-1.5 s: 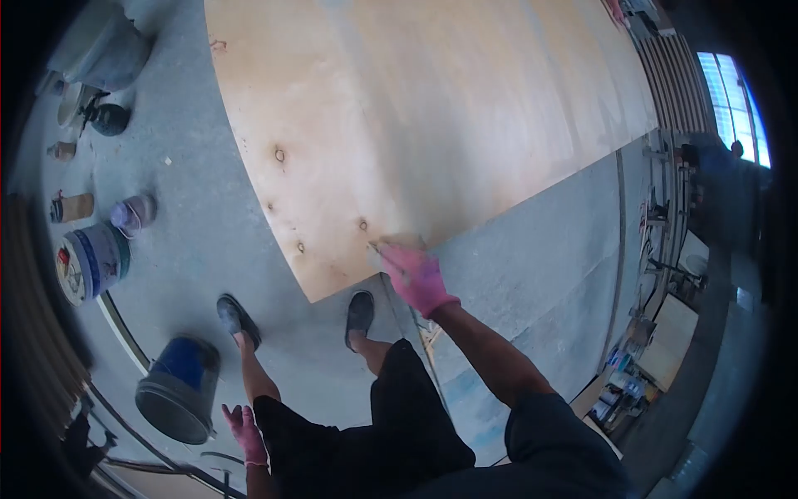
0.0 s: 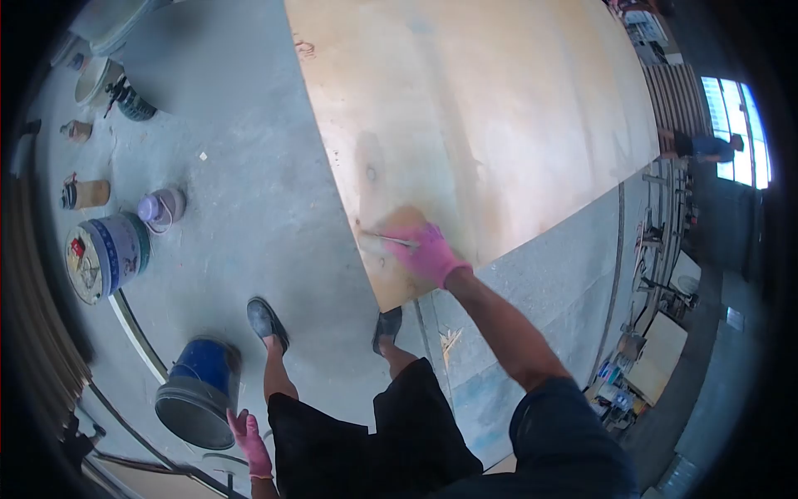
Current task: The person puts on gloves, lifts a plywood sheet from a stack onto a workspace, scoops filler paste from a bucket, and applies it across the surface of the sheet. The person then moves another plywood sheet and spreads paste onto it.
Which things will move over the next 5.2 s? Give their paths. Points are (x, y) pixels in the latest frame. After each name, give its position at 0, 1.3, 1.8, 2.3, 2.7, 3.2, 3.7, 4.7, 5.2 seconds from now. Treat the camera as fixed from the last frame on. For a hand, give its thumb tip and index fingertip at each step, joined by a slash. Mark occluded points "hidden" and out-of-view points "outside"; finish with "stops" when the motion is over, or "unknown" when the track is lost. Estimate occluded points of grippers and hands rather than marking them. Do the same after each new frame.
putty scraper: (387, 238) outside outside outside hidden hidden outside hidden hidden
left hand: (249, 419)/(228, 408) (58, 215)/(60, 225) (92, 119)/(89, 140) unknown
right hand: (397, 240)/(388, 223) outside outside outside unknown

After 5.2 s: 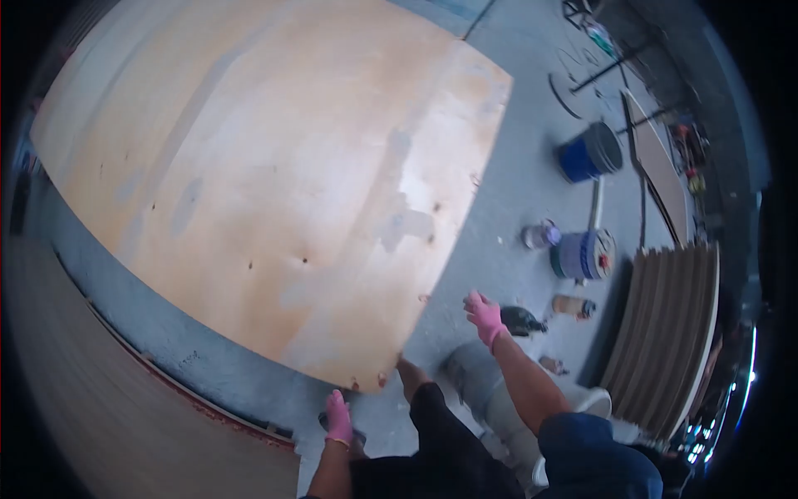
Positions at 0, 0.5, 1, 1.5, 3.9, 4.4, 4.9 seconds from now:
knotty plywood sheet with red corner marks: (256, 156) (173, 144) hidden hidden (256, 113) stops
left hand: (334, 395)/(340, 394) (339, 435)/(341, 428) unknown
right hand: (476, 293)/(472, 294) (447, 266)/(434, 273) outside outside unknown

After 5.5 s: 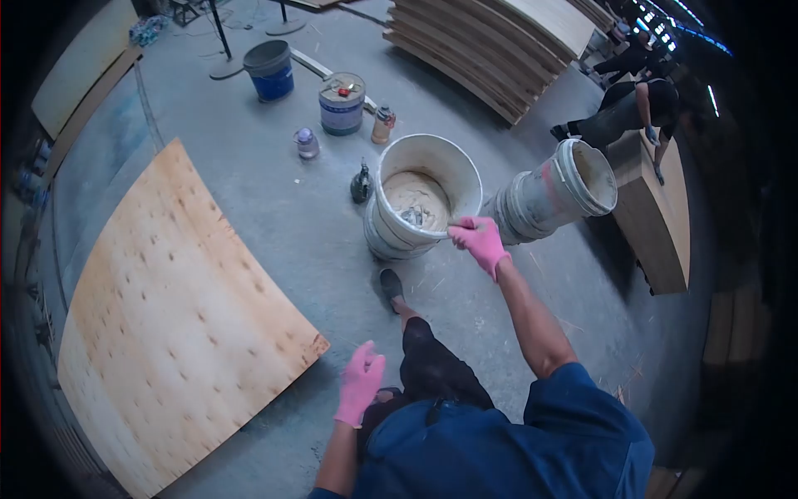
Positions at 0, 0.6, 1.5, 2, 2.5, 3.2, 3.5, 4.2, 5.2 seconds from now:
putty scraper: (415, 217) (421, 198) (403, 188) (430, 143) (303, 279) (201, 236) (202, 251) (261, 308) (226, 411)
left hand: (382, 361)/(370, 345) (407, 210)/(393, 216) (409, 215)/(399, 216) (382, 190)/(377, 187) (271, 308)/(262, 294) (213, 350)/(189, 360) (216, 354)/(191, 362) (216, 351)/(192, 360) (225, 448)/(227, 442)
right hand: (447, 235)/(445, 230) (420, 200)/(422, 202) (404, 189)/(401, 192) (435, 141)/(423, 142) (308, 276)/(296, 267) (194, 234)/(192, 236) (197, 252)/(202, 249) (261, 308)/(263, 305) (231, 411)/(228, 406)

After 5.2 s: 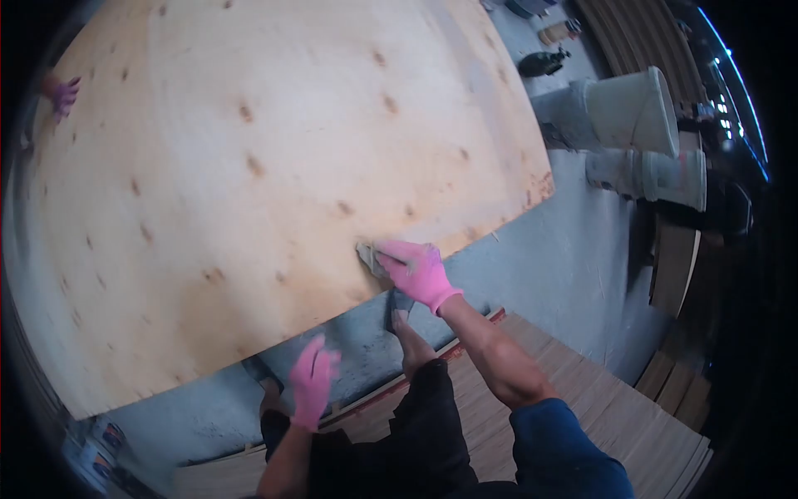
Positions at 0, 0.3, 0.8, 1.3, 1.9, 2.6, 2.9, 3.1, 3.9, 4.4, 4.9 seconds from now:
putty scraper: (374, 258) (337, 214) (230, 238) (133, 95) (166, 234) (152, 361) (139, 353) (151, 393) (39, 251) (73, 337) (108, 405)
left hand: (322, 353)/(321, 339) (236, 421)/(238, 412) (121, 271)/(88, 270) (126, 271)/(92, 268) (123, 267)/(91, 266) (102, 363)/(101, 345) (122, 432)/(127, 430) (100, 416)/(101, 411) (62, 338)/(50, 337) (85, 410)/(74, 395) (114, 448)/(108, 435)
right hand: (389, 259)/(380, 247) (340, 222)/(334, 213) (227, 225)/(227, 224) (130, 96)/(138, 89) (177, 238)/(162, 223) (152, 365)/(154, 360) (149, 366)/(139, 353) (159, 400)/(146, 386) (38, 253)/(40, 246) (76, 343)/(69, 332) (114, 412)/(105, 401)

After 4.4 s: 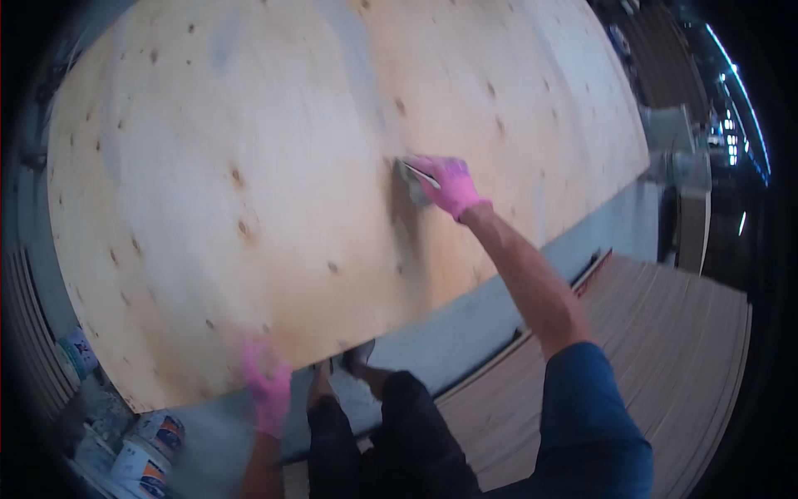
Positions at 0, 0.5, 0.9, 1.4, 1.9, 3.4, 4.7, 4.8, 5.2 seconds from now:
putty scraper: (415, 175) (412, 312) (463, 285) (438, 280) (286, 349) (113, 242) (145, 388) (161, 378) (178, 383)
left hand: (283, 363)/(252, 336) (294, 440)/(279, 419) (259, 448)/(252, 435) (298, 435)/(288, 414) (234, 458)/(226, 442) (116, 326)/(89, 315) (147, 450)/(147, 445) stops
right hand: (426, 184)/(411, 164) (423, 321)/(413, 302) (475, 282)/(469, 274) (442, 282)/(442, 271) (289, 349)/(289, 338) (117, 249)/(113, 235) (142, 389)/(145, 382) (157, 378)/(160, 368) (179, 386)/(177, 376)

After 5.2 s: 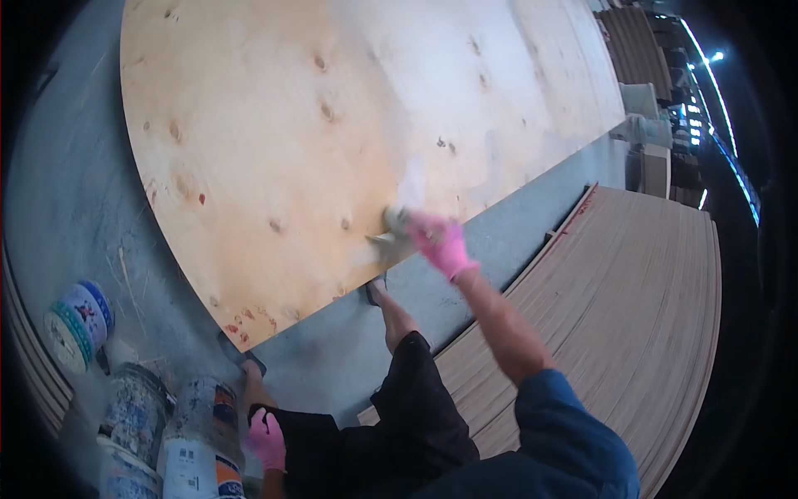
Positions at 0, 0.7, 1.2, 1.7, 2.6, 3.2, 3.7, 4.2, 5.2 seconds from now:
putty scraper: (407, 225) (473, 140) (395, 124) outside outside hidden hidden hidden hidden
left hand: (268, 415)/(262, 410) (252, 394)/(244, 380) (205, 26)/outside (214, 13)/outside unknown
right hand: (411, 227)/(407, 212) (480, 137)/(473, 138) (397, 119)/(392, 122) outside unknown

